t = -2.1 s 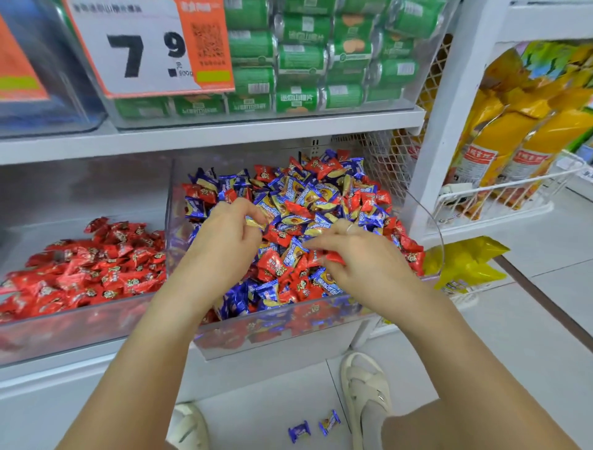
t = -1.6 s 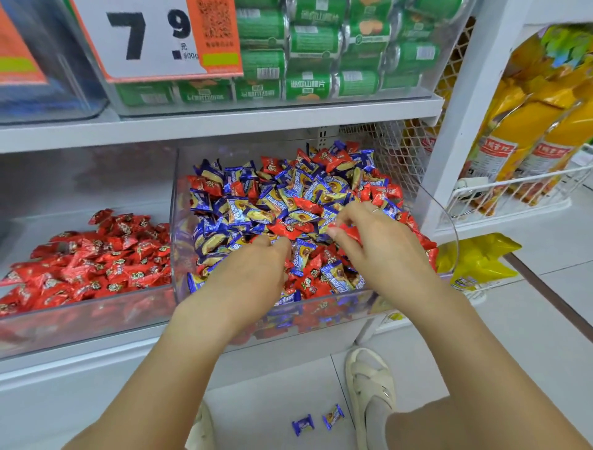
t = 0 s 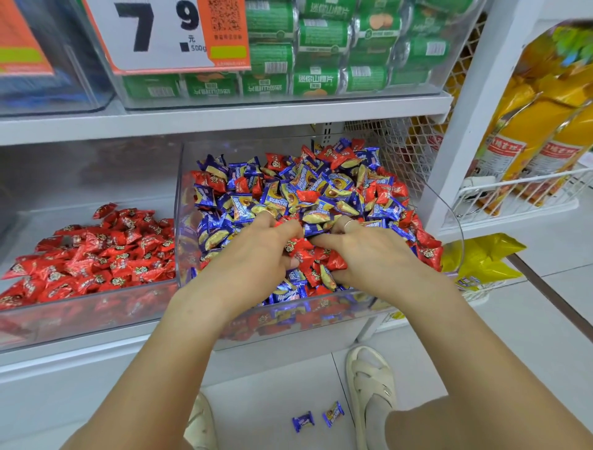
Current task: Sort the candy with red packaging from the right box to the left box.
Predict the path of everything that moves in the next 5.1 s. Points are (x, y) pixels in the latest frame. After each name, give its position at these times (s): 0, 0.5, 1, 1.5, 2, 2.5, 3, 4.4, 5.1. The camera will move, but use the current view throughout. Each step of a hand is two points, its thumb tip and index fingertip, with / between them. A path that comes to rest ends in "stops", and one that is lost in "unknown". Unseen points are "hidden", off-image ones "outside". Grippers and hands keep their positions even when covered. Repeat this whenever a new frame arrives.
handful of red candies: (292, 241) (265, 222) (157, 198) (36, 198) (173, 193) outside hidden hidden hidden
handful of red candies: (331, 260) (330, 245) (275, 204) (155, 183) (273, 205) (73, 222) hidden hidden hidden
handful of red candies: hidden hidden hidden hidden hidden hidden hidden (300, 236) (289, 246)
handful of red candies: hidden hidden hidden hidden hidden hidden hidden (373, 193) (337, 203)
left hand: (297, 249)/(304, 229) (273, 224)/(277, 206) (180, 207)/(173, 191) (62, 208)/(61, 199) (189, 199)/(187, 186) (30, 208)/(24, 199) (96, 184)/(91, 167) (311, 246)/(315, 198) (296, 242)/(286, 238)
right hand: (323, 264)/(303, 226) (325, 246)/(304, 223) (261, 197)/(246, 170) (137, 189)/(126, 164) (258, 203)/(258, 176) (43, 247)/(65, 176) (262, 196)/(246, 189) (371, 201)/(367, 204) (349, 190)/(344, 181)

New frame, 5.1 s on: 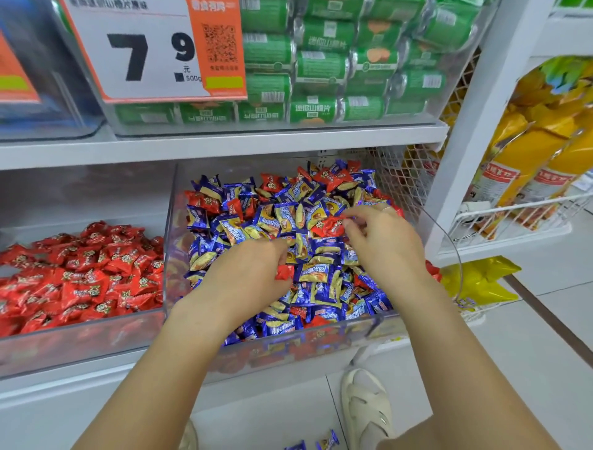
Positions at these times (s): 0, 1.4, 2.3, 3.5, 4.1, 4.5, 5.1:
handful of red candies: (284, 272) (256, 265) (256, 264) (5, 258) hidden hidden hidden
handful of red candies: (334, 226) (314, 246) (357, 234) (57, 218) hidden hidden hidden
left hand: (291, 268)/(280, 263) (251, 288)/(258, 273) (258, 263)/(253, 249) (43, 239)/(19, 254) (124, 206)/(131, 205) (199, 226)/(183, 200) (200, 230)/(185, 202)
right hand: (346, 214)/(341, 204) (295, 251)/(302, 235) (344, 239)/(357, 237) (29, 220)/(43, 199) (235, 234)/(233, 220) (207, 320)/(203, 306) (279, 252)/(282, 247)

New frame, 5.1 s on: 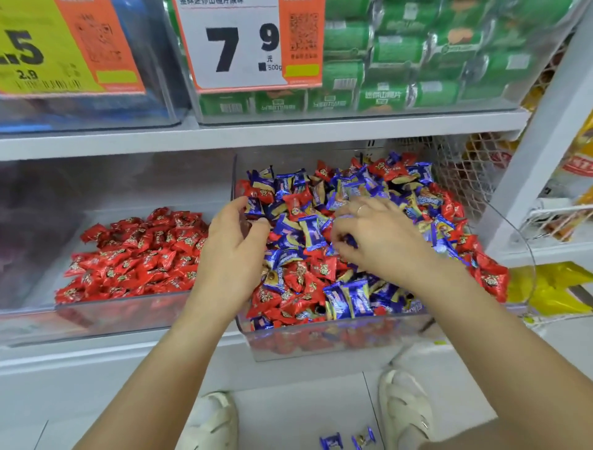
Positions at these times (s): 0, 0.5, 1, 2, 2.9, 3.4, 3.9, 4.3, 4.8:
handful of red candies: hidden hidden hidden (330, 260) (302, 248) (303, 240) (301, 230) (301, 235) (313, 228)
handful of red candies: hidden hidden hidden (381, 265) (394, 219) (364, 244) (394, 227) (346, 241) (359, 233)
left hand: (260, 216)/(246, 190) (258, 216)/(255, 197) (262, 216)/(261, 196) (348, 263)/(326, 227) (308, 252)/(303, 231) (305, 277)/(309, 237) (308, 241)/(305, 226) (311, 250)/(297, 244) (301, 298)/(312, 278)
right hand: (332, 243)/(334, 238) (250, 317)/(254, 318) (311, 256)/(296, 241) (363, 275)/(363, 242) (377, 211)/(372, 209) (369, 249)/(345, 230) (375, 230)/(377, 225) (339, 250)/(318, 221) (354, 234)/(340, 217)

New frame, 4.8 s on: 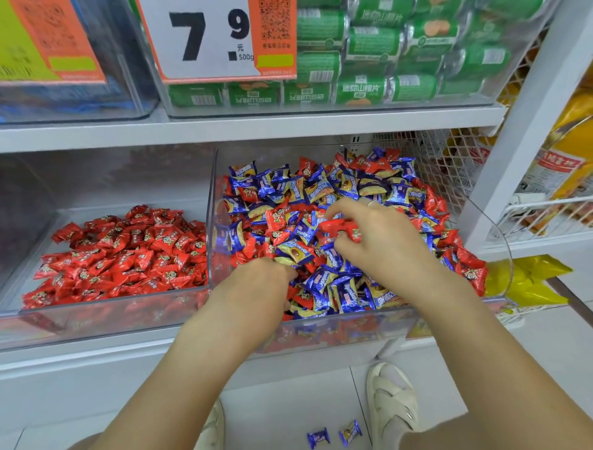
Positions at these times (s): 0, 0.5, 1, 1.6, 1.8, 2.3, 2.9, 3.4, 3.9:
handful of red candies: (293, 225) (305, 219) (312, 259) (309, 248) (304, 263) (291, 232) (74, 225) hidden hidden
handful of red candies: (340, 229) (385, 218) (448, 180) (494, 202) (512, 209) (458, 212) (121, 208) hidden hidden
left hand: (283, 296)/(294, 275) (304, 221)/(304, 202) (312, 269)/(309, 238) (307, 250)/(310, 230) (316, 267)/(308, 247) (306, 235)/(302, 219) (104, 220)/(83, 212) (103, 175)/(94, 171) (233, 201)/(212, 181)
right hand: (336, 231)/(322, 214) (380, 221)/(361, 202) (441, 181)/(420, 167) (470, 200)/(470, 193) (479, 214)/(489, 206) (437, 222)/(448, 206) (81, 219)/(96, 182) (210, 227)/(204, 205) (259, 265)/(256, 229)

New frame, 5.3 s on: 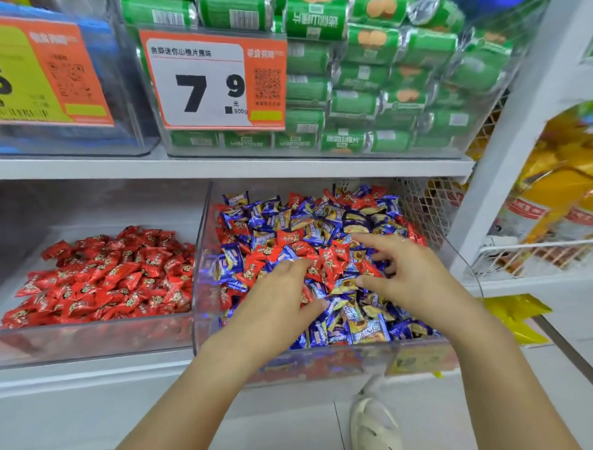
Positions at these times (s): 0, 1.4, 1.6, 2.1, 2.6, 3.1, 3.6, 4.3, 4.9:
handful of red candies: hidden (318, 256) (295, 246) (231, 230) (141, 234) (81, 246) (92, 239) (102, 253) (127, 263)
handful of red candies: hidden (375, 268) (391, 254) (361, 234) (291, 253) (192, 233) (274, 226) (247, 286) (230, 311)
red wrapped candy: hidden hidden hidden hidden hidden (210, 267) (133, 439) hidden hidden
left hand: (326, 293)/(315, 249) (329, 252)/(324, 250) (313, 246)/(302, 242) (249, 233)/(244, 224) (165, 234)/(153, 226) (103, 251)/(92, 244) (108, 240)/(99, 235) (118, 255)/(110, 250) (139, 262)/(135, 254)
right hand: (352, 278)/(344, 232) (356, 271)/(372, 267) (373, 253)/(385, 254) (348, 228)/(326, 224) (292, 262)/(278, 244) (177, 242)/(162, 230) (266, 226)/(252, 226) (228, 310)/(228, 285) (216, 317)/(221, 321)

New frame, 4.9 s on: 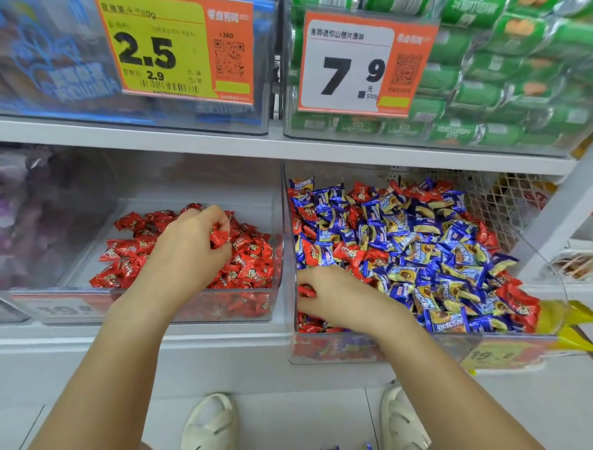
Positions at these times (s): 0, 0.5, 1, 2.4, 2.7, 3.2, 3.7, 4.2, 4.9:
handful of red candies: (219, 238) (191, 227) hidden hidden hidden hidden hidden hidden hidden
handful of red candies: (307, 291) (292, 212) hidden hidden hidden hidden hidden hidden hidden
handful of red candies: hidden hidden hidden (426, 245) (373, 256) (373, 261) (399, 258) (508, 232) (496, 242)
left hand: (228, 238)/(227, 229) (205, 232)/(198, 225) (193, 213)/(187, 190) (349, 271)/(361, 244) (323, 247)/(321, 234) (311, 271)/(311, 246) (325, 255)/(344, 244) (318, 213)/(325, 176) (370, 228)/(408, 192)
right hand: (294, 296)/(298, 300) (274, 203)/(276, 212) (310, 239)/(299, 230) (395, 232)/(418, 264) (388, 257)/(370, 245) (374, 265)/(357, 248) (389, 259)/(392, 246) (494, 231)/(488, 222) (491, 243)/(472, 217)

